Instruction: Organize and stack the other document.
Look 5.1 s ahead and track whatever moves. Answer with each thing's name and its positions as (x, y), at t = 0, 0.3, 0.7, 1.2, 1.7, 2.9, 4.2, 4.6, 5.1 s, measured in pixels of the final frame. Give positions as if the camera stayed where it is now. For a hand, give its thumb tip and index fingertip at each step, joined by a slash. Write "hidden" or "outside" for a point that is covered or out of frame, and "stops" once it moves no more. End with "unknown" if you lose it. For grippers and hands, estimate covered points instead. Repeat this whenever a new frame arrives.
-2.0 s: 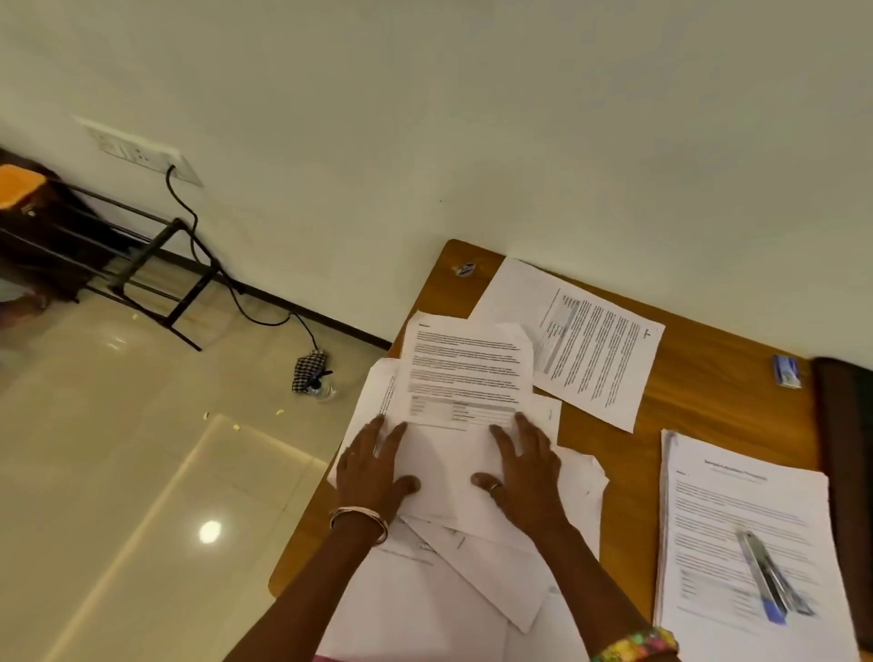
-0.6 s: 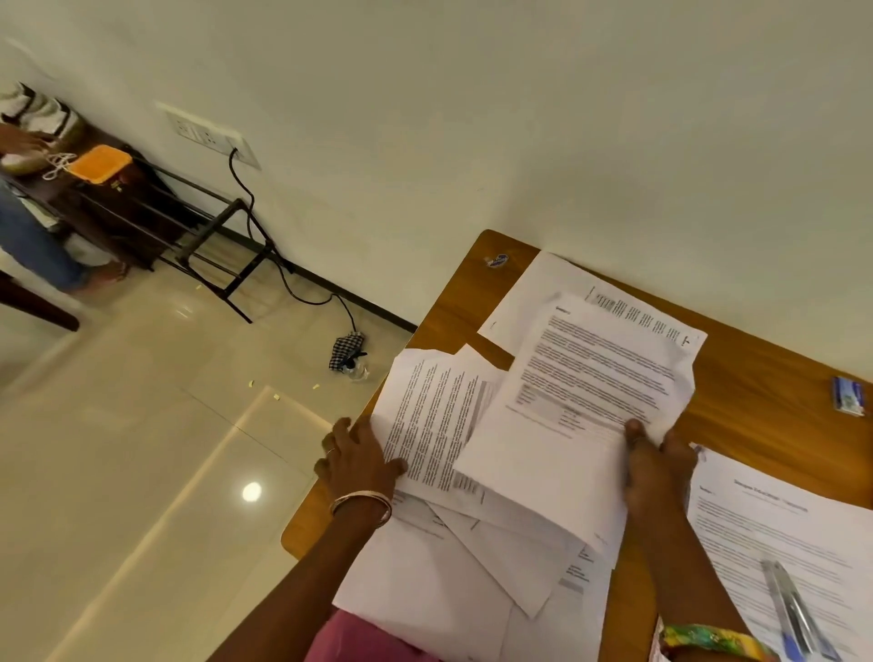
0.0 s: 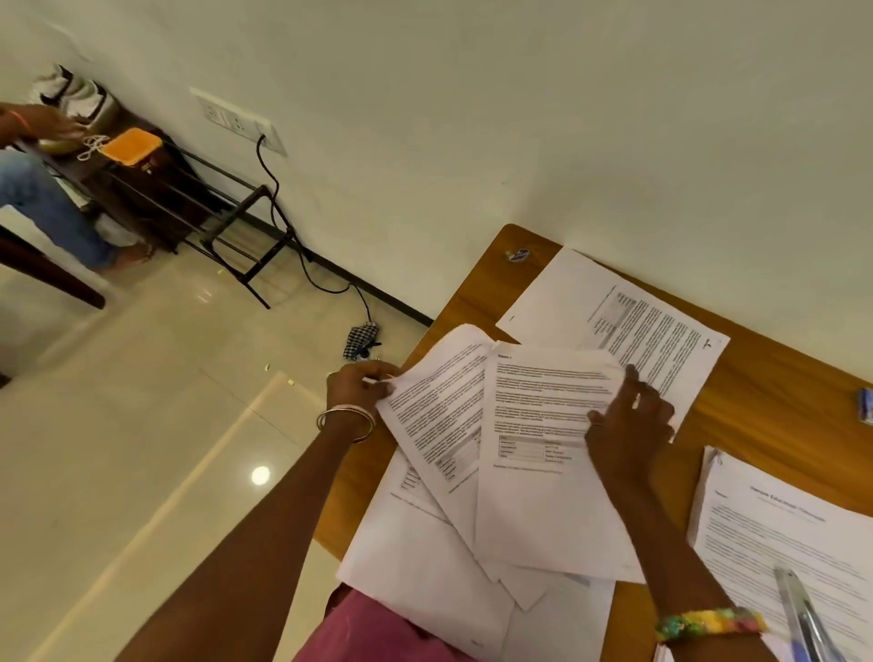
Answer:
printed paper sheet: (557, 461) (579, 464) (635, 484) (622, 463) (622, 463) (579, 407) (609, 389) (568, 412) (553, 402)
printed paper sheet: (450, 423) (471, 419) (533, 420) (576, 361) (576, 361) hidden (647, 503) (633, 528) (557, 536)
printed paper sheet: (522, 583) (522, 583) (522, 583) (503, 416) (519, 388) stops
printed paper sheet: (420, 560) (420, 560) (420, 560) (435, 507) (444, 493) (419, 462) (406, 501) (396, 501) (396, 501)
financial statement title sheet: (559, 625) (559, 625) (559, 625) (559, 625) (559, 625) (559, 625) (559, 625) outside outside
left hand: (391, 388)/(399, 370) (403, 382)/(399, 351) (411, 424)/(400, 380) (416, 444)/(404, 388) (416, 486)/(406, 435) (483, 527)/(498, 455) (430, 522)/(458, 474) (508, 529)/(520, 470) (502, 538)/(492, 452)
right hand: (589, 416)/(624, 376) (481, 470)/(482, 435) (518, 433)/(531, 414) (481, 447)/(488, 423) (471, 490)/(484, 447) (522, 430)/(505, 390) (543, 515)/(558, 475) (531, 581)/(523, 557) (600, 491)/(651, 477)

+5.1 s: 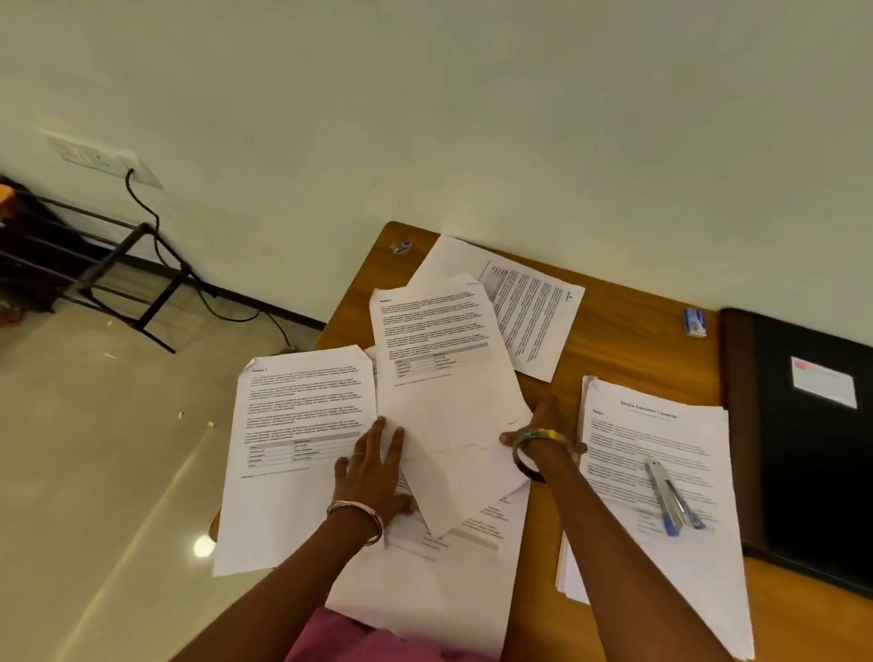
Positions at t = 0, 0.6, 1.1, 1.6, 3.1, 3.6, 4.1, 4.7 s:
printed paper sheet: (443, 366) (540, 273) (442, 233) (372, 407) (356, 407) (354, 424) (359, 430) (361, 434)
printed paper sheet: (467, 485) (568, 376) (492, 376) (477, 423) hidden (402, 345) (406, 348) (306, 343)
financial statement title sheet: (436, 560) (436, 560) (436, 560) (436, 560) (436, 560) (448, 510) (596, 373) (333, 355)
left hand: (417, 499)/(397, 422) (413, 497)/(387, 418) (371, 333)/(408, 352) (336, 444)/(323, 443) (284, 404)/(303, 424) (313, 443)/(292, 437) (314, 444)/(281, 434) (316, 433)/(279, 424)
right hand: (495, 434)/(538, 413) (620, 290)/(632, 286) (558, 294)/(574, 295) (516, 412)/(530, 420) (434, 419)/(444, 410) (524, 415)/(533, 406) (687, 289)/(694, 283) (480, 287)/(470, 279)

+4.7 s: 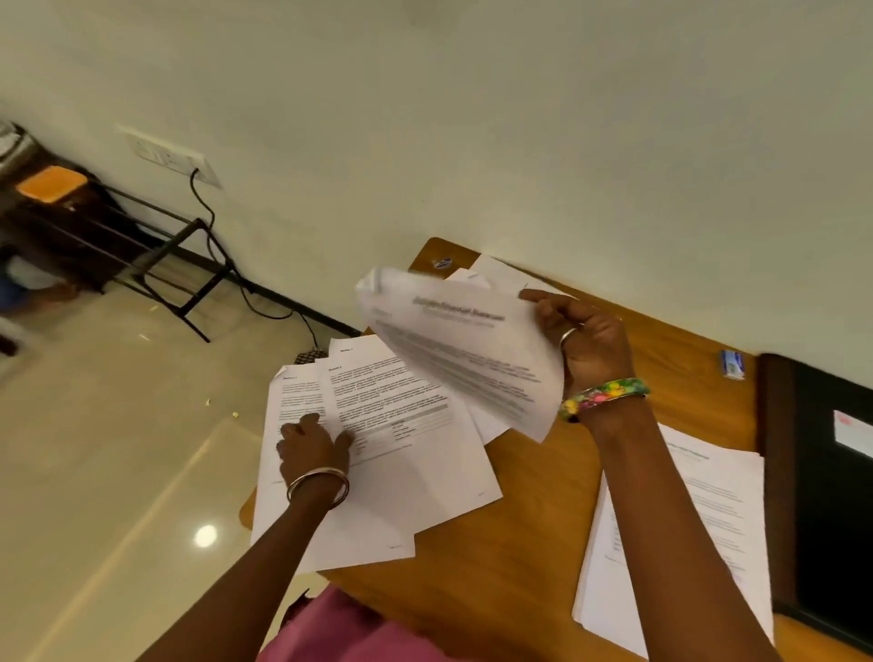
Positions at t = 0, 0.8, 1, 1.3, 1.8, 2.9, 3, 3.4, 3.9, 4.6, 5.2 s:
printed paper sheet: (406, 437) (374, 361) stops
financial statement title sheet: (471, 352) (420, 477) (427, 472) (425, 467) (412, 481) (394, 502) (394, 492) (431, 489) (440, 513) (460, 525) (454, 508)
left hand: (349, 434)/(314, 421) (406, 391)/(375, 356) (387, 382)/(377, 371) (382, 378)/(385, 382) (401, 380)/(406, 386) (390, 376)/(393, 381) (377, 374)/(381, 381) (347, 375)/(323, 369) (453, 369)/(451, 378) (460, 374)/(452, 391) (417, 369)/(404, 396)
right hand: (532, 308)/(523, 300) (494, 379)/(483, 384) (503, 374)/(493, 380) (509, 378)/(500, 385) (414, 388)/(409, 378) (426, 394)/(441, 379) (453, 414)/(470, 392) (490, 378)/(484, 388) (466, 378)/(463, 391) (465, 369)/(463, 389) (492, 368)/(485, 384)

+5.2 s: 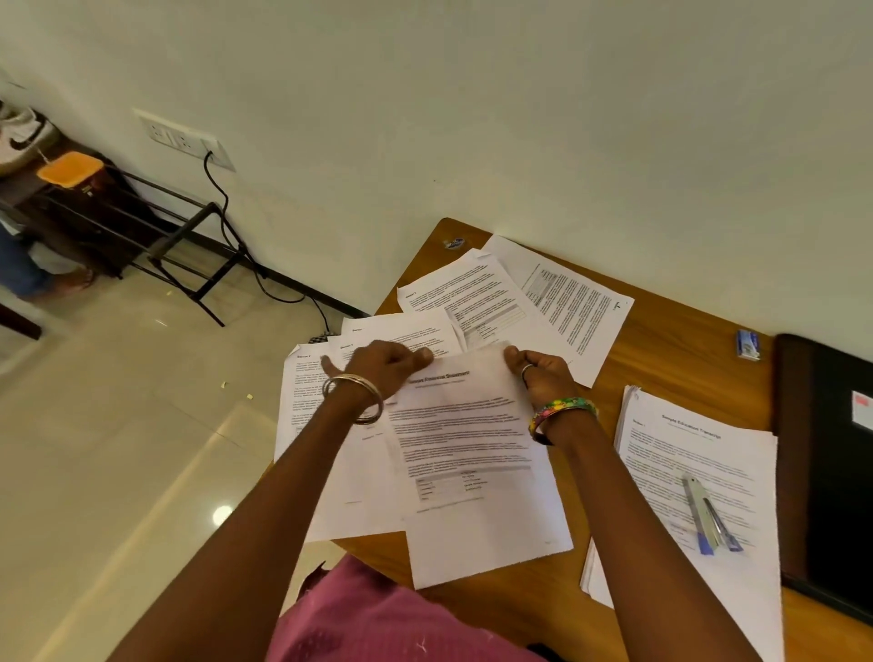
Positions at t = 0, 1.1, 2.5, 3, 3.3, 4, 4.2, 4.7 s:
printed paper sheet: (402, 334) (402, 334) (493, 377) (506, 396) stops
printed paper sheet: (321, 437) (321, 437) (321, 437) (294, 364) (288, 338) (322, 316) (336, 333) (331, 363)
financial statement title sheet: (471, 461) (452, 470) (365, 494) (352, 487) (354, 475) (369, 431) (370, 442) (377, 460)
left hand: (430, 346)/(417, 373) (383, 372)/(383, 370) (309, 431)/(302, 423) (303, 419)/(295, 416) (308, 400)/(299, 386) (362, 351)/(358, 342) (371, 362)/(371, 351) (374, 370)/(373, 358)
right hand: (505, 346)/(497, 362) (504, 360)/(506, 370) (445, 364)/(438, 360) (351, 365)/(350, 340) (340, 326)/(344, 322) (361, 297)/(359, 297) (370, 303)/(387, 320) (359, 325)/(383, 335)

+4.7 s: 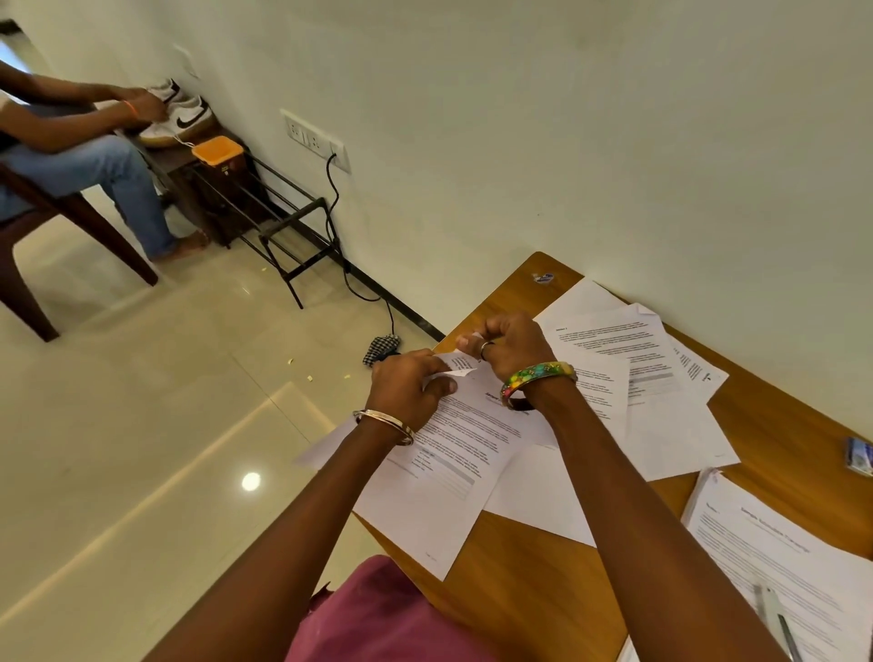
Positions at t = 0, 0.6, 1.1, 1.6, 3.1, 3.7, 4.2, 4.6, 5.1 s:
printed paper sheet: (461, 364) (460, 354) (462, 339) (417, 536) hidden hidden hidden hidden hidden
financial statement title sheet: (439, 467) (445, 463) (445, 445) (445, 440) (431, 426) (447, 440) (451, 441) (448, 442) (461, 428)
left hand: (455, 380)/(455, 369) (455, 376)/(450, 369) (464, 361)/(438, 344) (437, 336)/(433, 331) (390, 332)/(388, 327) (393, 330)/(387, 326) (394, 335)/(388, 332) (396, 332)/(389, 330) (399, 315)/(397, 318)
right hand: (454, 335)/(476, 350) (477, 338)/(476, 345) (471, 344)/(470, 329) (472, 367)/(477, 340) (517, 369)/(525, 349) (536, 351)/(533, 348) (539, 347)/(537, 346) (551, 344)/(535, 356) (540, 351)/(542, 347)

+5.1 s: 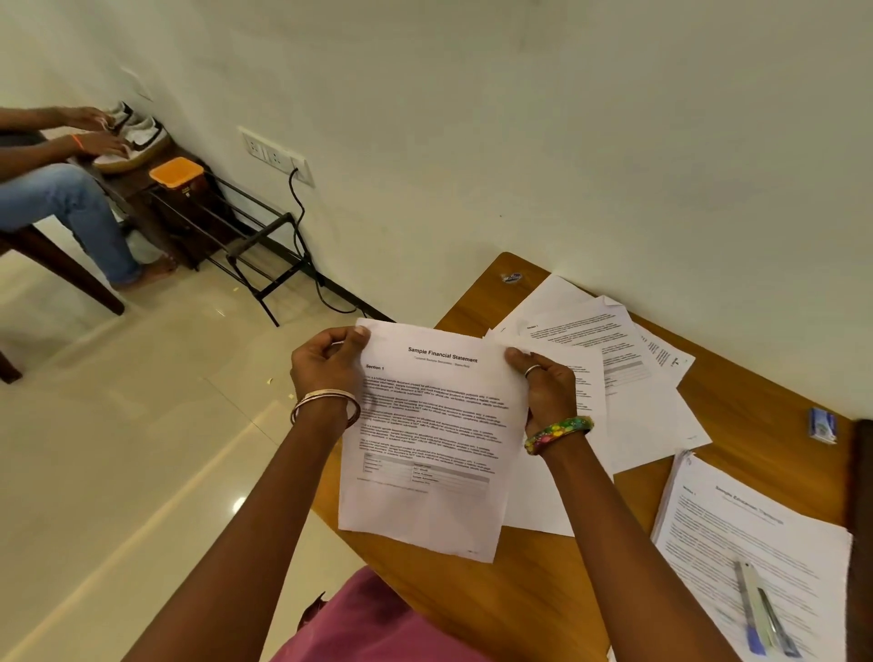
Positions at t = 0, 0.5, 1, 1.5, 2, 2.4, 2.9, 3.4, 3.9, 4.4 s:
printed paper sheet: (557, 434) (557, 434) (557, 434) (534, 383) (549, 464) (555, 496) (553, 503) stops
printed paper sheet: hidden hidden hidden (489, 344) (511, 383) (508, 383) (505, 384) (505, 384) hidden hidden
printed paper sheet: (621, 382) (621, 382) (621, 382) (621, 382) (621, 382) (621, 382) (589, 381) (582, 392) (571, 369) (529, 294)
financial statement title sheet: (434, 437) (425, 503) (450, 493) (422, 480) (428, 487) (429, 484) (435, 480) (433, 483) (432, 484) (444, 450)
left hand: (363, 329)/(362, 331) (390, 355)/(387, 364) (417, 374)/(413, 377) (400, 377)/(395, 372) (415, 382)/(412, 378) (417, 382)/(415, 380) (417, 371)/(412, 374) (417, 371)/(413, 377) (416, 374)/(414, 375) (437, 343)/(436, 342)
right hand: (506, 352)/(507, 349) (505, 391)/(510, 383) (514, 416)/(517, 407) (509, 403)/(505, 400) (532, 407)/(531, 397) (525, 444)/(526, 402) (532, 407)/(522, 379) (527, 362)/(522, 335) (514, 358)/(508, 337) (544, 211)/(536, 214)

